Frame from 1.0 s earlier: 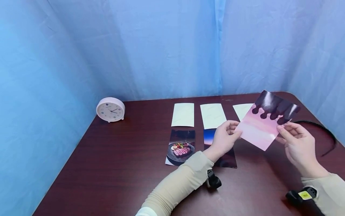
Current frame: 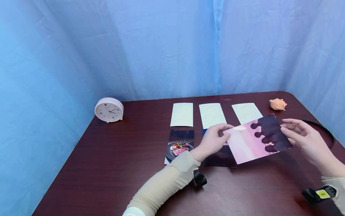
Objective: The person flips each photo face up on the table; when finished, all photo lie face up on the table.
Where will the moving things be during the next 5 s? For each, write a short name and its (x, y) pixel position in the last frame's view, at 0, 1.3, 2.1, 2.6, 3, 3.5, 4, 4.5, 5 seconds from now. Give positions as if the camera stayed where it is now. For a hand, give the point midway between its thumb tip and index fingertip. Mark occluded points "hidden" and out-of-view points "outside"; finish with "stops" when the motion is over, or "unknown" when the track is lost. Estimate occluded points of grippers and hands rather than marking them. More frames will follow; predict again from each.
pink sunset silhouette photo: (257, 139) (248, 153) (249, 132) (247, 118) (244, 120) (248, 127) (254, 135) (257, 141) (257, 146)
left hand: (234, 131) (232, 131) (221, 119) (231, 121) (231, 122) (234, 126) (239, 132) (242, 139) (244, 149)
right hand: (283, 126) (268, 148) (268, 136) (263, 129) (258, 131) (264, 129) (270, 136) (270, 142) (272, 146)

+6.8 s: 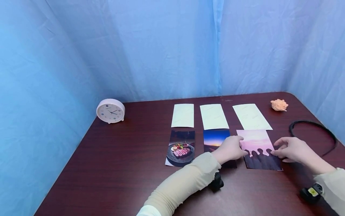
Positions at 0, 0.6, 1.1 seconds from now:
left hand: (247, 145) (236, 132) unknown
right hand: (274, 149) (263, 137) unknown

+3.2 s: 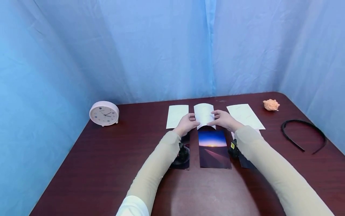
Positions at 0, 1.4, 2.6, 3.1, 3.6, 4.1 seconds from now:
business group photo: (205, 115) (207, 114) (210, 106) (209, 99) (203, 99) (200, 102)
left hand: (200, 118) (204, 119) (190, 106) (190, 109) (192, 108) (190, 109)
right hand: (212, 118) (214, 118) (220, 106) (220, 104) (213, 107) (219, 104)

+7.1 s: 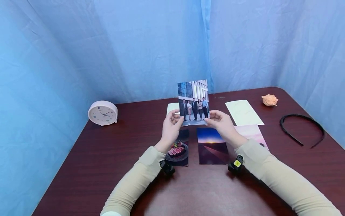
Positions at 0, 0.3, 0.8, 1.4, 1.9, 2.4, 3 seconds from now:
business group photo: (194, 103) (194, 102) (196, 99) (203, 104) (204, 111) (205, 114) hidden
left hand: (185, 113) (185, 115) (189, 111) (195, 114) (196, 118) (198, 120) unknown
right hand: (207, 117) (207, 116) (212, 111) (217, 113) (218, 117) (219, 119) unknown

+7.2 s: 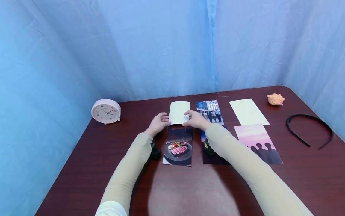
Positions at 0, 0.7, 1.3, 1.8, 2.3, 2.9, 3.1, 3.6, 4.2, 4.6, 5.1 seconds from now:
ramen bowl photo: (180, 113) (180, 112) (177, 113) (173, 114) (173, 110) (180, 101) (181, 99) (177, 102) (175, 104) (173, 108) (175, 112)
left hand: (172, 117) (177, 118) (174, 119) (170, 114) (167, 108) (164, 110) (165, 111) (164, 110) (162, 111) (161, 112) (160, 113)
right hand: (186, 119) (186, 120) (187, 119) (186, 116) (187, 111) (193, 104) (194, 104) (190, 107) (189, 111) (193, 108) (198, 105)

